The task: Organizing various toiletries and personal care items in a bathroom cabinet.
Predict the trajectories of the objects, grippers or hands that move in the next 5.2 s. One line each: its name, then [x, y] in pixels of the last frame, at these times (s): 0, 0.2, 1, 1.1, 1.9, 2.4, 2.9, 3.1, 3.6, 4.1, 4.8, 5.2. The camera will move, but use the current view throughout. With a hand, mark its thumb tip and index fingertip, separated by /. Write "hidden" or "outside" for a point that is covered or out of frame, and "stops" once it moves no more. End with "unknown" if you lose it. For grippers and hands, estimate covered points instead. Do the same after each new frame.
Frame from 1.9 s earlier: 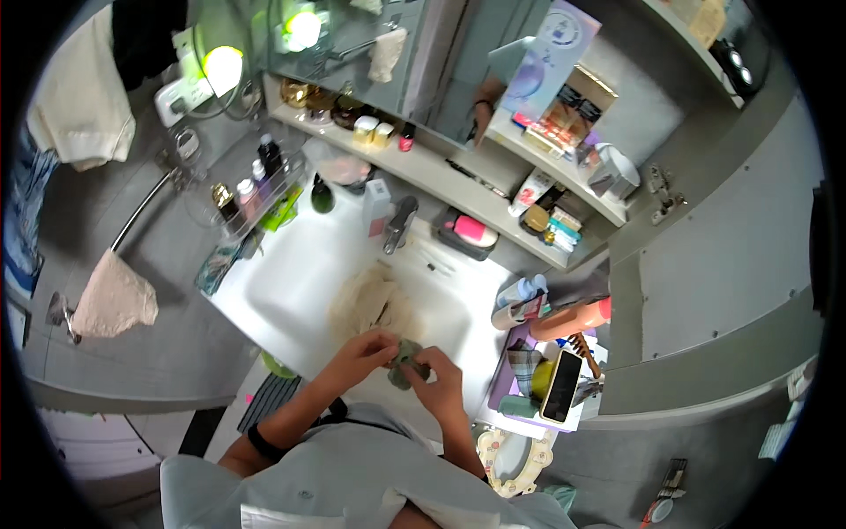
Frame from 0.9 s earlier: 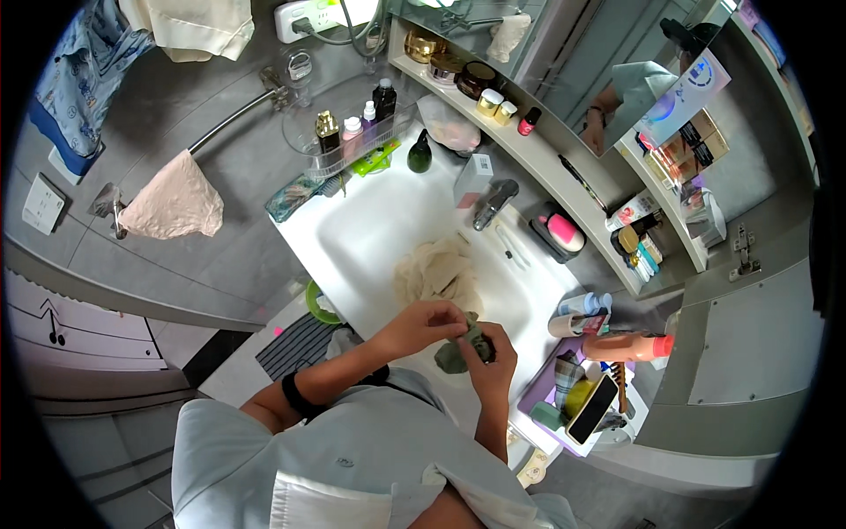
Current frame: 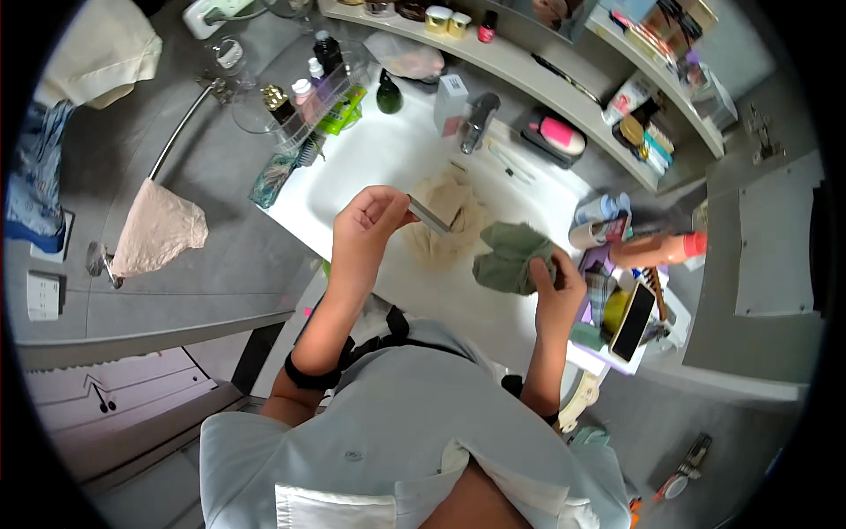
green cloth with red stars: [512, 258] [502, 250] [485, 277] [486, 276] [470, 290] [488, 270] [488, 279] [487, 282] [487, 283] [492, 282] [495, 278] [496, 277]
slim silver grooming tool: [428, 213] [449, 228] hidden hidden [449, 210] [464, 254] [478, 271] [477, 273] [476, 271] [465, 242] [471, 255] [472, 266]
left hand: [403, 196]/[407, 197] [428, 208]/[431, 209] [477, 244]/[474, 241] [476, 244]/[473, 241] [432, 182]/[433, 185] [461, 229]/[459, 227] [479, 252]/[475, 250] [478, 251]/[476, 250] [479, 245]/[476, 245] [458, 214]/[456, 213] [471, 226]/[466, 227] [474, 237]/[469, 236]
right hand: [532, 259]/[539, 240] [521, 253]/[529, 232] [479, 267]/[491, 259] [478, 268]/[490, 262] [478, 281]/[485, 273] [490, 260]/[496, 248] [482, 265]/[489, 261] [484, 272]/[492, 267] [486, 274]/[492, 269] [496, 274]/[502, 268] [483, 282]/[488, 268] [483, 277]/[493, 262]

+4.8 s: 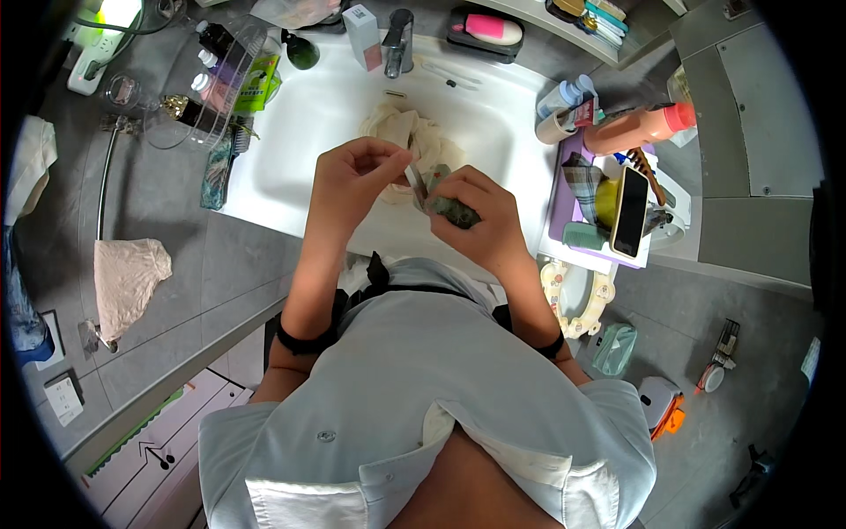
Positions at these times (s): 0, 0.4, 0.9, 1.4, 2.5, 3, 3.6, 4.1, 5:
green cloth with red stars: [452, 202] [452, 201] [453, 204] [455, 215] [470, 205] [461, 205] [468, 204] [450, 225] [480, 237]
slim silver grooming tool: [416, 185] [422, 197] [422, 199] [424, 193] [434, 197] [436, 184] [446, 209] [438, 189] [471, 189]
left hand: [406, 153]/[403, 156] [414, 164]/[411, 165] [419, 165]/[417, 166] [425, 156]/[420, 158] [430, 158]/[426, 158] [433, 151]/[429, 152] [441, 173]/[440, 172] [432, 159]/[434, 159] [454, 163]/[453, 163]
right hand: [440, 211]/[440, 194] [438, 206]/[444, 186] [437, 210]/[441, 188] [440, 217]/[445, 199] [452, 206]/[467, 177] [448, 210]/[459, 183] [471, 196]/[486, 174] [442, 221]/[458, 193] [472, 211]/[474, 210]

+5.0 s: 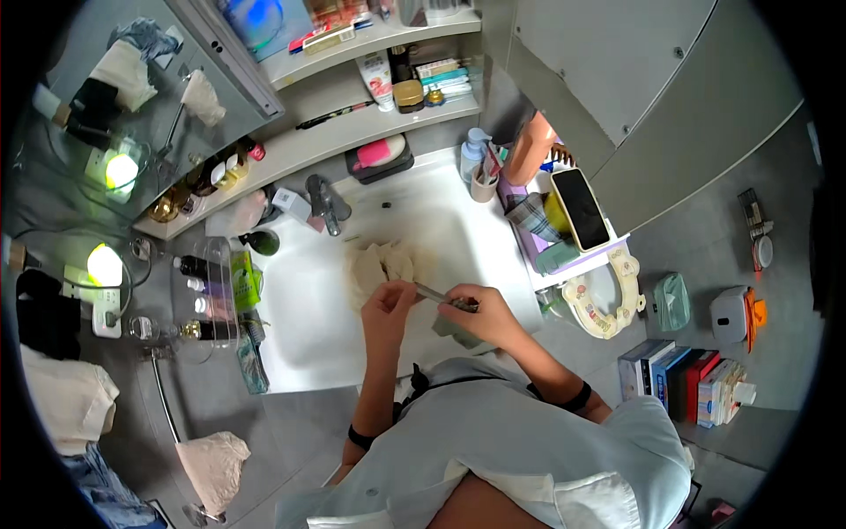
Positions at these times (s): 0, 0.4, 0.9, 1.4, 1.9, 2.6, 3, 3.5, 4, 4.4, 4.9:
green cloth with red stars: [461, 323] [470, 249] [458, 174] [464, 161] [467, 161] [467, 163] [483, 182] [521, 249] [506, 291] [499, 290] [494, 287]
slim silver grooming tool: [432, 294] [458, 197] [455, 123] [455, 116] [459, 105] [459, 108] [464, 108] hidden hidden hidden hidden
left hand: [408, 284]/[408, 283] [438, 205]/[440, 205] [443, 117]/[444, 122] [444, 113]/[449, 121] [449, 107]/[454, 124] [448, 110]/[454, 124] [452, 105]/[450, 121] [421, 259]/[414, 269] [392, 294]/[388, 297] [391, 261]/[394, 257] [347, 138]/[339, 119]
right hand: [443, 309]/[446, 305] [471, 201]/[472, 201] [461, 118]/[459, 121] [459, 109]/[460, 120] [461, 108]/[462, 123] [462, 105]/[458, 123] [503, 120]/[483, 140] [522, 183]/[514, 215] [499, 242]/[497, 263] [500, 239]/[492, 262] [493, 238]/[485, 259]

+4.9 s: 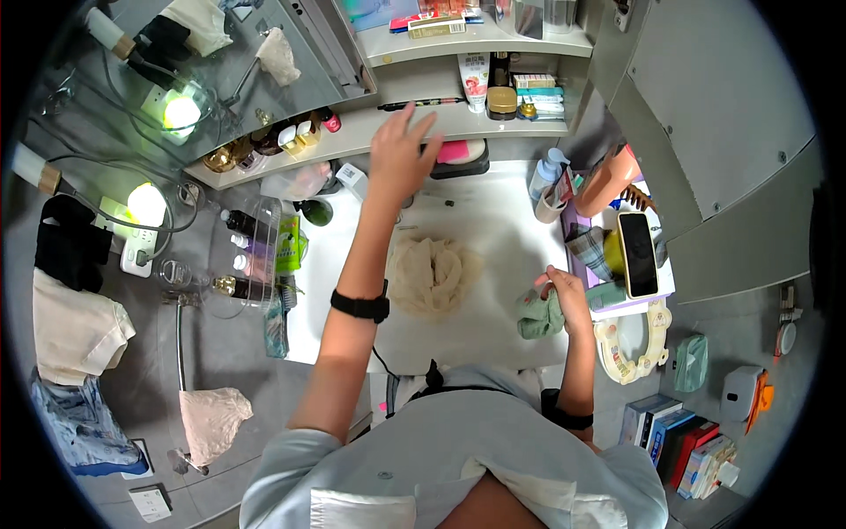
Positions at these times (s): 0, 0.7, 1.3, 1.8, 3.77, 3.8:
green cloth with red stars: [539, 312] [551, 310] [548, 305] [539, 301] [487, 290] [487, 290]
small pink bottle with black cap: [329, 120] hidden hidden [378, 182] hidden hidden
left hand: [431, 131]/[426, 110] [356, 119]/[347, 110] [329, 109]/[312, 114] [363, 177]/[361, 168] [455, 277]/[476, 268] [457, 279]/[478, 269]
right hand: [550, 264]/[537, 282] [570, 264]/[555, 277] [563, 256]/[550, 270] [564, 253]/[544, 269] [494, 313]/[502, 298] [496, 314]/[505, 302]

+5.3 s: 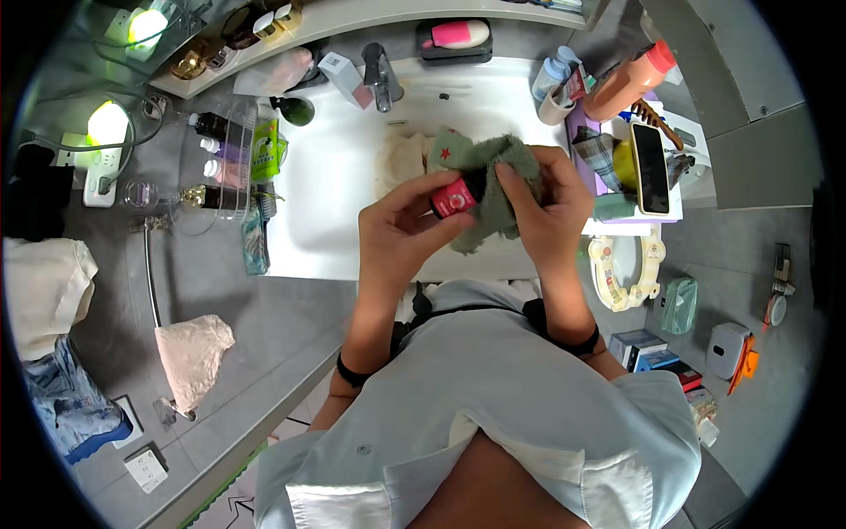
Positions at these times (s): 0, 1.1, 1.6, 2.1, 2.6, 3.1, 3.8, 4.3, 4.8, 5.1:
green cloth with red stars: [492, 185] [511, 208] [513, 207] [493, 206] [495, 206] [494, 205] [494, 206] [506, 222] [529, 212] [517, 220]
small pink bottle with black cap: [456, 196] [479, 186] [489, 183] [472, 185] [480, 184] [479, 184] [481, 187] [502, 196] [484, 201] [477, 194]
smartphone in a pale case: [650, 168] [650, 168] [647, 159] [648, 157] [645, 155] [640, 153] [646, 157] [650, 168] stops
left hand: [465, 217]/[450, 172] [458, 177]/[497, 189] [458, 176]/[487, 180] [444, 179]/[472, 183] [448, 177]/[476, 184] [447, 177]/[472, 182] [448, 181]/[472, 185] [465, 187]/[491, 190] [462, 197]/[476, 187] [467, 200]/[459, 177]
right hand: [499, 167]/[512, 154] [523, 211]/[525, 181] [625, 163]/[663, 160] [630, 162]/[660, 155] [628, 162]/[662, 157] [630, 158]/[655, 162] [626, 161]/[661, 164] [507, 220]/[513, 179] [534, 194]/[540, 170] [516, 207]/[523, 185]

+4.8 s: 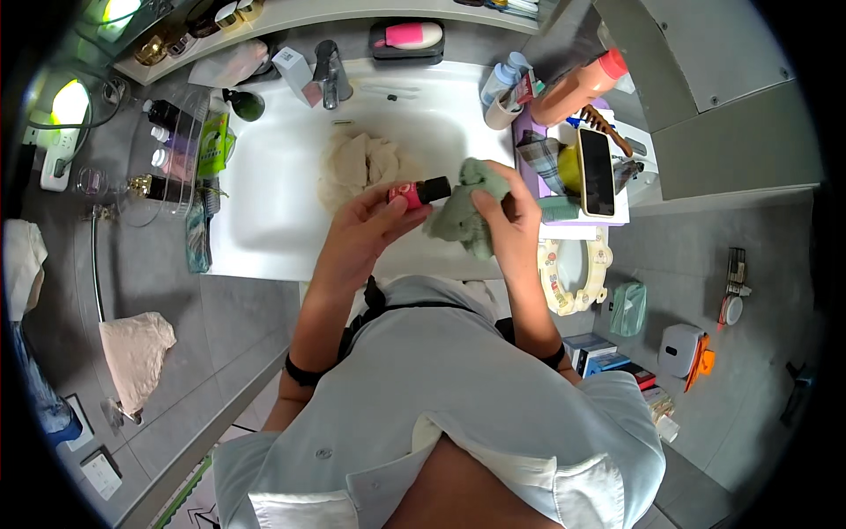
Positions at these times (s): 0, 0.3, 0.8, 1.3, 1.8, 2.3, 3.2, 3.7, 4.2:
green cloth with red stars: [467, 209] [454, 216] [448, 197] [447, 221] [462, 154] [456, 143] [454, 138] [452, 135] [451, 164]
small pink bottle with black cap: [418, 193] [410, 186] [408, 192] [389, 124] outside outside outside stops
left hand: [397, 191]/[413, 182] [402, 194]/[396, 172] [415, 208]/[407, 175] [390, 140]/[371, 130] [355, 6]/[369, 6] outside outside [407, 0]/outside [335, 123]/[328, 116]
right hand: [471, 191]/[479, 167] [453, 203]/[461, 182] [447, 194]/[453, 166] [452, 211]/[454, 182] [465, 144]/[471, 120] [457, 136]/[461, 112] unknown

